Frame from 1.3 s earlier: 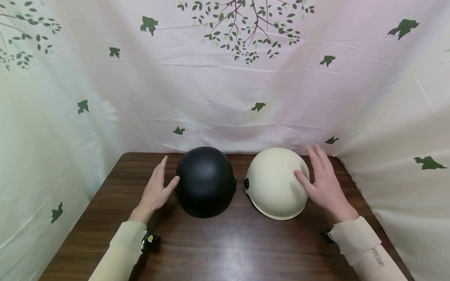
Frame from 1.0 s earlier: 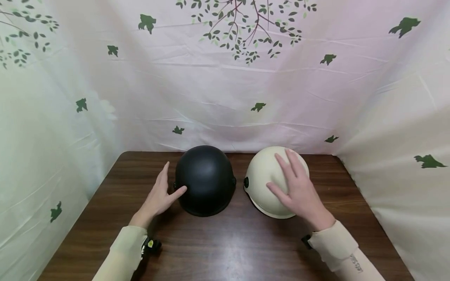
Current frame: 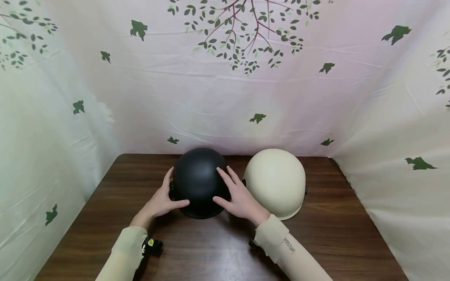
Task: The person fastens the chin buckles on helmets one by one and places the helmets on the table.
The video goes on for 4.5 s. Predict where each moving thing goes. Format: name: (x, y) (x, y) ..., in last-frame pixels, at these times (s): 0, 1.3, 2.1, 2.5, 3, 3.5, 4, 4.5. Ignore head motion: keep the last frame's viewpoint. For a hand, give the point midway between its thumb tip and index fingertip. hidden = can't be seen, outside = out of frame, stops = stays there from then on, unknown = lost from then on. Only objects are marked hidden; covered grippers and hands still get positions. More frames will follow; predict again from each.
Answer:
left hand: (181, 184) (182, 184) (183, 181) (185, 178) (185, 174) (188, 172) (192, 171) (197, 172)
right hand: (218, 184) (219, 188) (226, 184) (229, 183) stops

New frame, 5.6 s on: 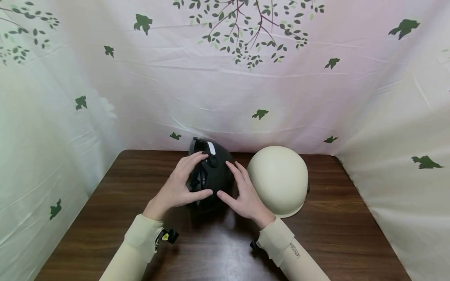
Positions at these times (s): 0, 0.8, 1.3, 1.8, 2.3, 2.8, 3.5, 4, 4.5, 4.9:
left hand: (212, 175) (220, 174) (217, 170) (193, 164) (182, 167) (181, 171) (181, 168) (177, 168) (169, 164) (169, 161)
right hand: (225, 178) (229, 177) (233, 172) (235, 172) (240, 174) (241, 177) (243, 175) (235, 162) (204, 161) (192, 160)

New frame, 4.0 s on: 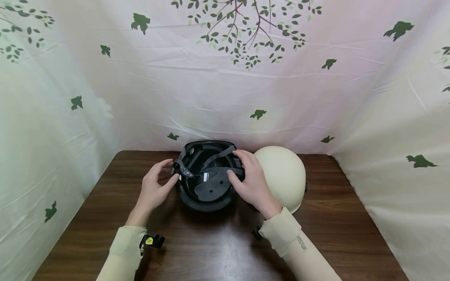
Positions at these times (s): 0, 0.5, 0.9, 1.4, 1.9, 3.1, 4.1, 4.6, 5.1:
left hand: (175, 168) (167, 165) (166, 162) (163, 158) (164, 156) (173, 152) (187, 151) (194, 156) (199, 156)
right hand: (234, 162) (202, 161) (191, 160) (189, 163) (190, 167) (202, 166) (214, 166) (217, 165) (219, 164)

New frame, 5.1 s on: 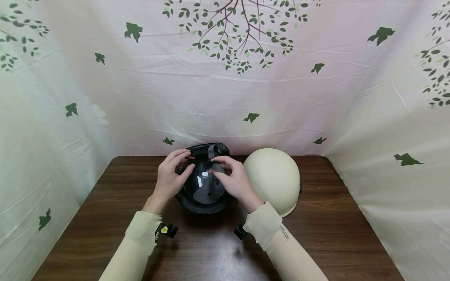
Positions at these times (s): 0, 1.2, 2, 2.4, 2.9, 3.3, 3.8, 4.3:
left hand: (194, 160) (201, 166) stops

